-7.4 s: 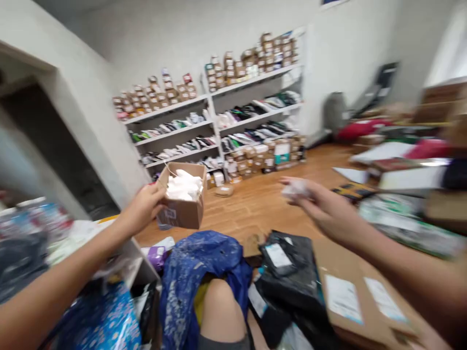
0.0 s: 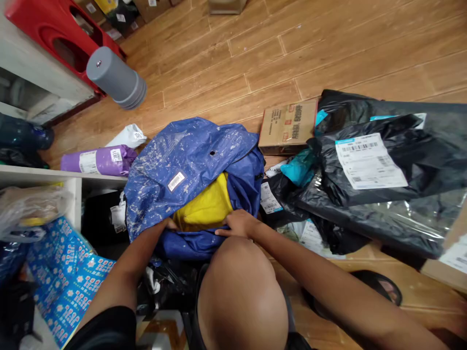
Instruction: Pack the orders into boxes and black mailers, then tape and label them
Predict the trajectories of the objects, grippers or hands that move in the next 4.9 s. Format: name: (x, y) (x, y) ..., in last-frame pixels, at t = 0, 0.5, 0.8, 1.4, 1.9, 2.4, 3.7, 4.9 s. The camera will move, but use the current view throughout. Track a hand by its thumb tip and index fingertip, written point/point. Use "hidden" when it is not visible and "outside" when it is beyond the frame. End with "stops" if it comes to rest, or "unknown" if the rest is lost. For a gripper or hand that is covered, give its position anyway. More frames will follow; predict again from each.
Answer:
large blue sack with yellow lining: (193, 185) (191, 178) (193, 178) (174, 295) stops
clear zip bag with patterned garment: hidden (166, 186) (173, 193) (229, 248) hidden hidden hidden hidden
right hand: (215, 233)/(226, 232) (222, 208)/(225, 193) (240, 207)/(239, 198) (390, 208)/(343, 170) unknown

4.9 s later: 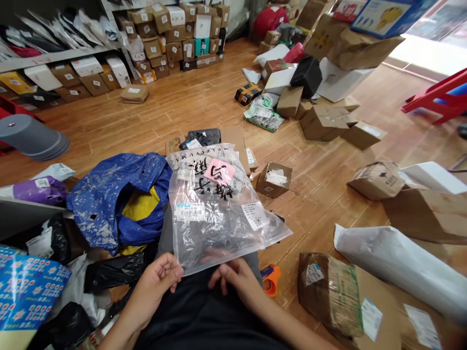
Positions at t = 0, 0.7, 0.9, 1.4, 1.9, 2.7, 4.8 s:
clear zip bag with patterned garment: (217, 207) (220, 206) (222, 205) (217, 202) (219, 204) (216, 211) (212, 188)
white printed paper slip: (255, 215) (259, 220) (262, 213) (258, 216) (257, 217) (238, 235) hidden
left hand: (184, 263)/(179, 273) (205, 260)/(211, 259) (208, 263)/(215, 259) (212, 275)/(221, 265) (208, 270)/(218, 262) (227, 268)/(238, 253) (177, 196)/(183, 206)
right hand: (215, 266)/(204, 260) (214, 268)/(218, 295) (217, 293)/(205, 300) (211, 242)/(198, 218) unknown

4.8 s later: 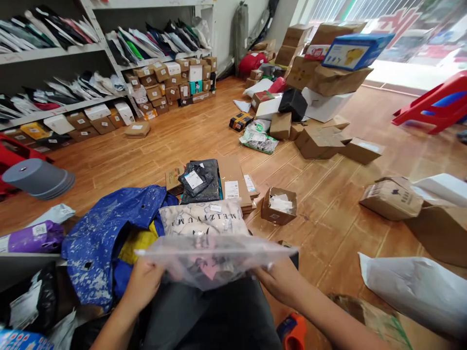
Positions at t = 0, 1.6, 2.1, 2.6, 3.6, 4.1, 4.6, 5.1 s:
clear zip bag with patterned garment: (208, 243) hidden (228, 206) (226, 223) (213, 223) stops
white and blue barcode label: hidden hidden hidden (255, 248) (273, 239) (284, 247) (268, 251) (278, 266)
white printed paper slip: hidden hidden hidden hidden (269, 243) (284, 237) (278, 238) (287, 240)

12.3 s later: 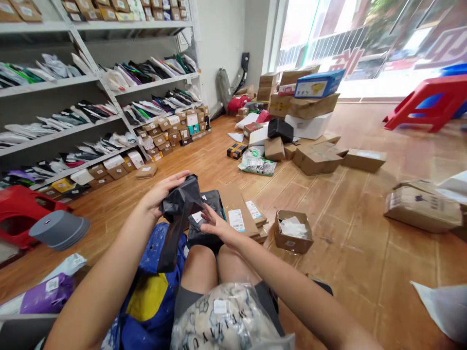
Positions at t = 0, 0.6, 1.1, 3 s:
clear zip bag with patterned garment: (226, 319) (226, 319) (226, 319) (231, 332)
black plastic mailer: (179, 212) (206, 227) (204, 228) (283, 268)
left hand: (188, 182)/(190, 173) (186, 198)/(185, 188) (183, 206)/(178, 200) outside
right hand: (199, 228)/(197, 204) (219, 194)/(219, 197) (221, 227)/(221, 231) (294, 246)/(299, 245)

